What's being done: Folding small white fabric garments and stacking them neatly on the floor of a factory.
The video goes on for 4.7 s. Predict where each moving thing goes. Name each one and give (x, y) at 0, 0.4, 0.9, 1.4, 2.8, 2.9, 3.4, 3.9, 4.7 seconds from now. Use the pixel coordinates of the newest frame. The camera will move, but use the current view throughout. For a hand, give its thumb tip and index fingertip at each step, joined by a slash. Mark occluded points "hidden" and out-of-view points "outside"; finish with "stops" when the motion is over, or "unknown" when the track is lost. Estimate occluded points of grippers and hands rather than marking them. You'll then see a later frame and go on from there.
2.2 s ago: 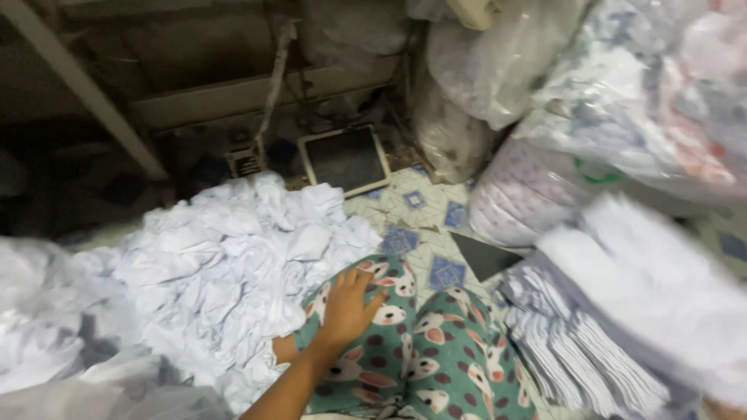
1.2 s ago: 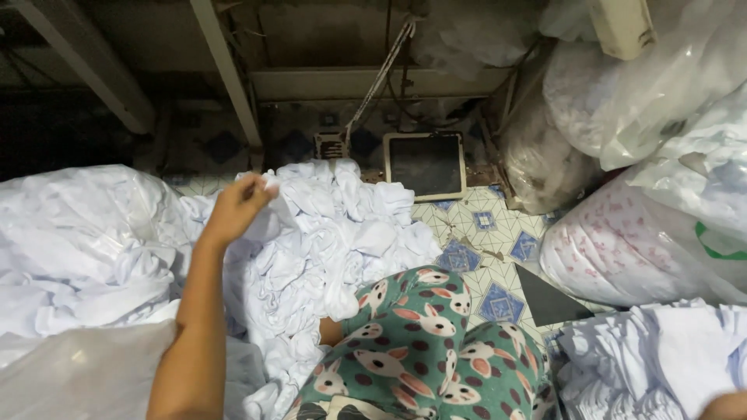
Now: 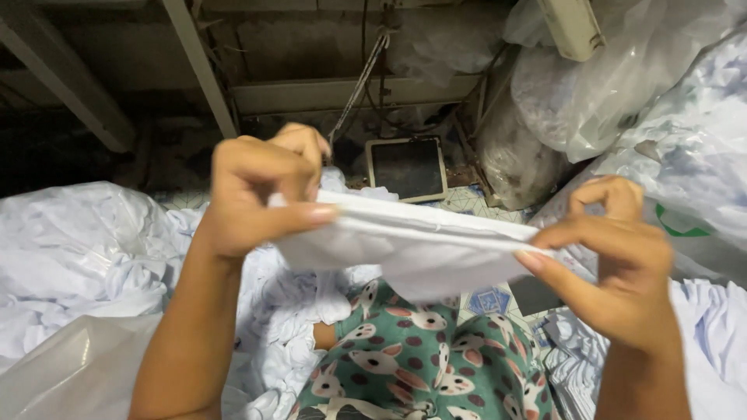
small white shorts: (414, 245) (498, 343) (510, 225) (418, 305) (435, 359) (435, 359) (435, 359) (435, 359) hidden
small white shorts: hidden hidden hidden hidden (406, 310) (427, 347) (487, 385) (504, 263) (421, 308)
left hand: (321, 212)/(278, 215) (386, 267)/(370, 248) (456, 185)/(476, 165) (349, 303)/(348, 280) (392, 279)/(379, 289) (356, 303)/(353, 308) (310, 319)/(300, 318) (452, 182)/(450, 178) (358, 323)/(357, 295)
right hand: (526, 265)/(535, 252) (679, 386)/(671, 366) (588, 251)/(606, 229) (449, 358)/(452, 350) (461, 325)/(466, 322) (503, 341)/(502, 343) outside (614, 236)/(617, 216) (461, 362)/(460, 347)

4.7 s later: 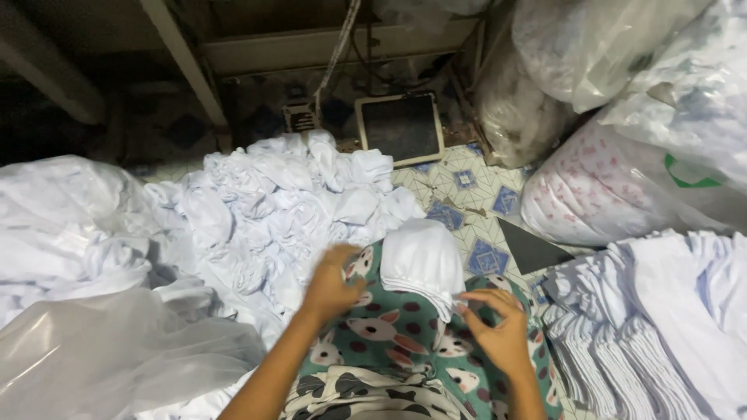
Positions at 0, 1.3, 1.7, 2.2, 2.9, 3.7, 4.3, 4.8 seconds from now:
small white shorts: (423, 262) hidden (436, 285) hidden hidden hidden hidden hidden
small white shorts: hidden (371, 328) (334, 311) (429, 370) (488, 322) (418, 261) stops
small white shorts: hidden hidden hidden hidden hidden hidden (325, 252) (298, 273)
left hand: (358, 278)/(356, 251) (351, 172)/(347, 190) (413, 237)/(424, 232) (392, 262)/(375, 259) (377, 244)/(361, 228) (373, 280)/(381, 276) (304, 241)/(312, 226) (253, 260)/(274, 239)
right hand: (463, 314)/(462, 300) (473, 283)/(470, 263) (401, 325)/(402, 246) (516, 303)/(504, 298) (660, 362)/(678, 344) (462, 313)/(462, 294) (455, 282)/(452, 267) (335, 295)/(337, 266)

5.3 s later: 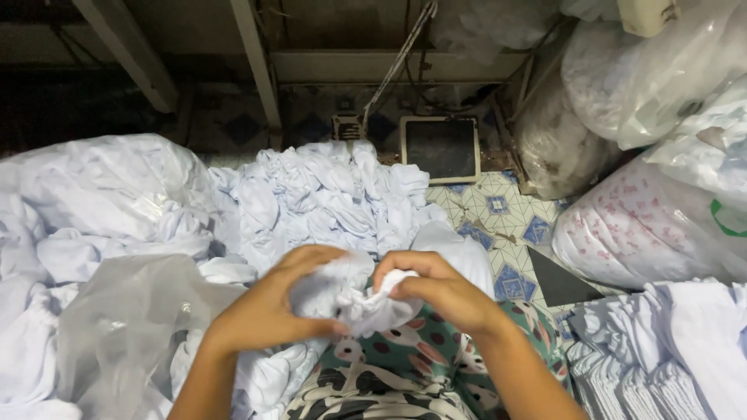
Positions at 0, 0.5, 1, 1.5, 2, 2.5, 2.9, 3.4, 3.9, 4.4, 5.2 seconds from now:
small white shorts: (356, 297) (499, 365) (551, 320) (589, 201) (474, 260) stops
small white shorts: hidden hidden hidden hidden hidden (388, 270) (410, 274) (406, 375) (449, 338) (567, 316) (505, 221)
left hand: (342, 335)/(342, 271) (402, 328)/(395, 310) (436, 271)/(430, 251) (502, 169)/(518, 159) (382, 281)/(376, 257) (337, 279)/(355, 248) (326, 272)/(347, 234) (375, 348)/(383, 319) (393, 297)/(419, 286) (425, 261)/(418, 256) (440, 246)/(443, 238)
right hand: (402, 291)/(381, 291) (624, 403)/(622, 394) (700, 363)/(701, 345) (641, 247)/(645, 241) (499, 333)/(505, 303) (429, 299)/(441, 252) (462, 264)/(463, 254) (453, 365)/(454, 351) (492, 343)/(483, 318) (636, 395)/(656, 372) (535, 290)/(536, 281)

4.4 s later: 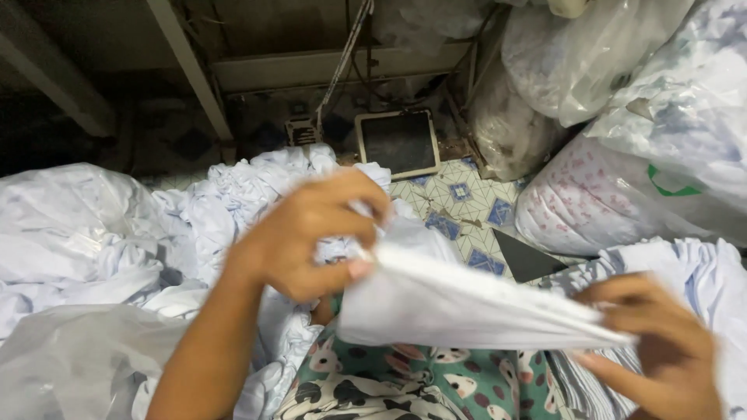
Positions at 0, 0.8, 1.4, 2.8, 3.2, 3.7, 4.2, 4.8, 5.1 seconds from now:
small white shorts: (455, 306) (445, 213) (422, 256) (422, 256) (422, 256) (422, 256) (422, 256) hidden hidden
small white shorts: hidden hidden hidden (465, 332) (484, 300) (463, 221) (446, 211) (415, 241) (414, 245)
left hand: (362, 263)/(360, 258) (397, 244)/(400, 235) (322, 288)/(306, 283) (397, 314)/(384, 324) (439, 225)/(425, 208) (414, 229)/(416, 218) (423, 197)/(417, 187) (382, 279)/(390, 271) (326, 301)/(300, 285)
right hand: (583, 365)/(598, 340) (493, 275)/(493, 266) (467, 300)/(462, 288) (540, 361)/(549, 323) (615, 280)/(616, 246) (501, 258)/(503, 246) (496, 220)/(492, 217) (459, 303)/(456, 290) (480, 294)/(471, 283)

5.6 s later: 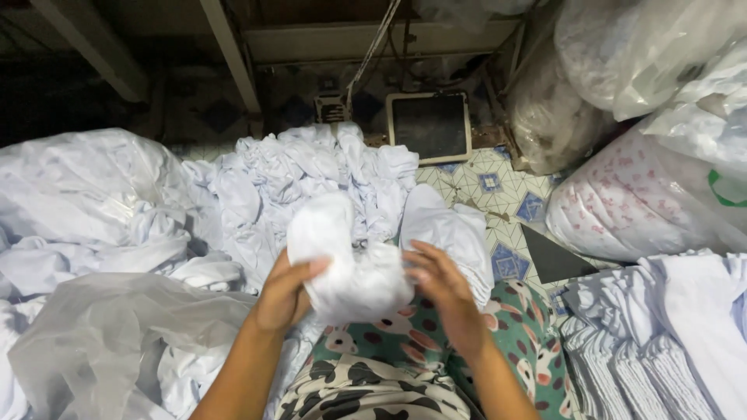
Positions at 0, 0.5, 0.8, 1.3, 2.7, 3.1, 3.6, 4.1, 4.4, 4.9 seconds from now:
small white shorts: (344, 266) (332, 286) (302, 274) (401, 357) (592, 177) (472, 222) (458, 230) stops
small white shorts: hidden hidden hidden hidden hidden hidden hidden (335, 242) (414, 306) hidden
left hand: (317, 274)/(333, 234) (305, 255)/(324, 236) (230, 247)/(243, 220) (383, 330)/(398, 261) (546, 93)/(545, 82) (426, 248)/(428, 240) (294, 179)/(237, 144) (341, 242)/(316, 225) (409, 294)/(392, 260) (403, 298)/(391, 290)
right hand: (425, 279)/(412, 247) (377, 344)/(378, 301) (399, 319)/(386, 328) (426, 290)/(404, 271) (725, 163)/(742, 157) (508, 281)/(504, 274) (507, 280)/(497, 268) (512, 270)/(505, 258) (405, 302)/(404, 243) (567, 344)/(559, 339)

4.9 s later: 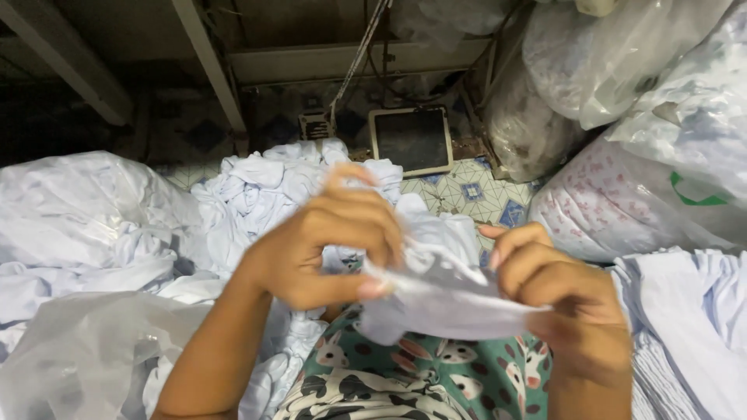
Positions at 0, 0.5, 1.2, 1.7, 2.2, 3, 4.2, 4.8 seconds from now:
small white shorts: hidden (486, 348) (539, 158) (436, 235) stops
small white shorts: hidden hidden hidden hidden (312, 305) (376, 274) (413, 268) (451, 327)
left hand: (381, 290)/(371, 285) (390, 329)/(400, 305) (499, 57)/(503, 41) (403, 269)/(409, 260) (314, 279)/(296, 267) (351, 313)/(349, 283) (427, 248)/(416, 242) (401, 287)/(381, 273)
right hand: (530, 324)/(524, 322) (585, 404)/(594, 393) (688, 124)/(693, 108) (480, 295)/(482, 276) (474, 272)/(468, 252) (411, 271)/(402, 240) (418, 339)/(426, 300) (561, 341)/(545, 335)

